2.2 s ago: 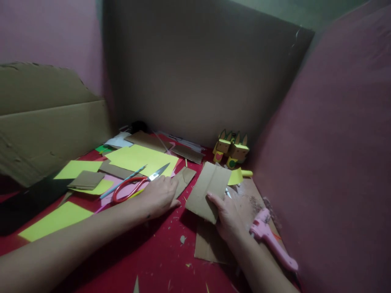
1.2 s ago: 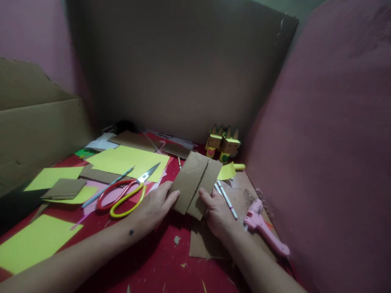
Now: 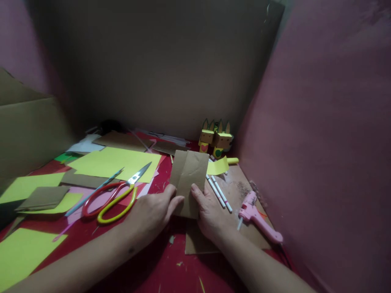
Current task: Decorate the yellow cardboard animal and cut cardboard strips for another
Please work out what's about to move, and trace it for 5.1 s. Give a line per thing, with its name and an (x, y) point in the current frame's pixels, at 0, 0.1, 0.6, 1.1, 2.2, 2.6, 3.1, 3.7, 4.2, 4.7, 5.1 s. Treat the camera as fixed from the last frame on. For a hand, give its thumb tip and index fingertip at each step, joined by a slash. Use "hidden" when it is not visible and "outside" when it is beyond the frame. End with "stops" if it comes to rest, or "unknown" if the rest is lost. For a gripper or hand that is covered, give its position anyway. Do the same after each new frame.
wide brown cardboard piece: (181, 183) (181, 184) (175, 184) (173, 184) (173, 193) (172, 194) (173, 195) (182, 206) (180, 206) (178, 206) (177, 210)
narrow creased cardboard piece: (194, 184) (192, 185) (187, 186) (186, 187) (185, 194) (185, 195) (184, 195) (192, 211) (190, 210) (190, 211) (188, 214)
left hand: (178, 194)/(171, 198) (177, 187)/(170, 179) (180, 196)/(176, 185) (181, 198)/(177, 186) (185, 202)/(183, 190) (186, 203)/(183, 190) (184, 203)/(180, 189) (180, 215)/(182, 195) (178, 216)/(180, 196) (186, 219)/(184, 193) (185, 221)/(184, 195)
right hand: (191, 184)/(187, 174) (191, 184)/(187, 174) (185, 196)/(179, 186) (185, 196)/(179, 186) (184, 195)/(181, 185) (183, 194)/(181, 187) (184, 196)/(181, 190) (199, 185)/(191, 188) (199, 188)/(188, 190) (201, 179)/(193, 179) (197, 182)/(196, 180)

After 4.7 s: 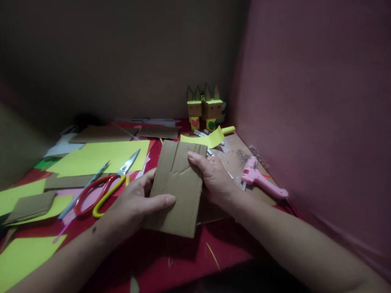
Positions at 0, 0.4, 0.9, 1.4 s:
right hand: (188, 153)/(180, 155) (185, 156)/(186, 156) (186, 157)/(181, 157) (171, 170)/(172, 161)

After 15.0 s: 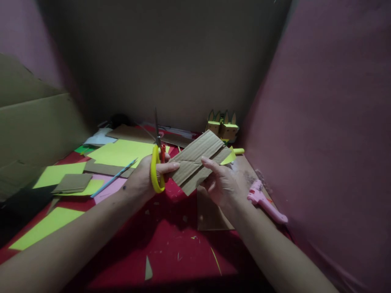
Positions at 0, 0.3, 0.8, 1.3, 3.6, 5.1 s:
wide brown cardboard piece: (202, 174) (201, 179) (203, 184) (204, 186) (193, 232) (190, 216)
narrow creased cardboard piece: (195, 157) (197, 162) (200, 167) (201, 169) (201, 215) (203, 201)
scissors with red and yellow handles: (159, 156) (162, 160) hidden hidden (169, 164) (164, 197)
light blue pencil: (114, 178) (114, 178) (114, 178) (114, 178) (114, 178) (160, 161)
right hand: (201, 158)/(202, 155) (200, 163)/(204, 159) (204, 166)/(207, 162) (209, 164)/(214, 160) (189, 209)/(190, 204) (193, 179)/(196, 179)

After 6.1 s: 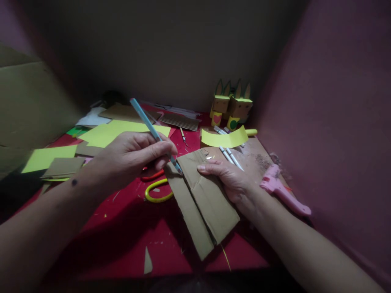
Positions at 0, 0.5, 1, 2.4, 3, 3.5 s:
wide brown cardboard piece: (194, 212) (195, 213) (195, 214) (191, 183) (183, 178) (181, 183)
narrow creased cardboard piece: (208, 195) (210, 195) (209, 197) (212, 181) (212, 178) hidden
scissors with red and yellow handles: (159, 184) (159, 184) (159, 184) (153, 148) (154, 152) (152, 155)
light blue pencil: (156, 136) (147, 139) (157, 137) hidden (137, 142) (137, 142)
left hand: (174, 145)/(167, 163) (167, 145)/(164, 166) (175, 145)/(167, 166) (153, 165)/(149, 149) (171, 162)/(166, 154) (169, 166)/(170, 150)
right hand: (196, 170)/(196, 168) (197, 171)/(199, 169) (196, 172)/(198, 171) (208, 156)/(206, 154) (210, 154)/(209, 152) (206, 153)/(208, 142)

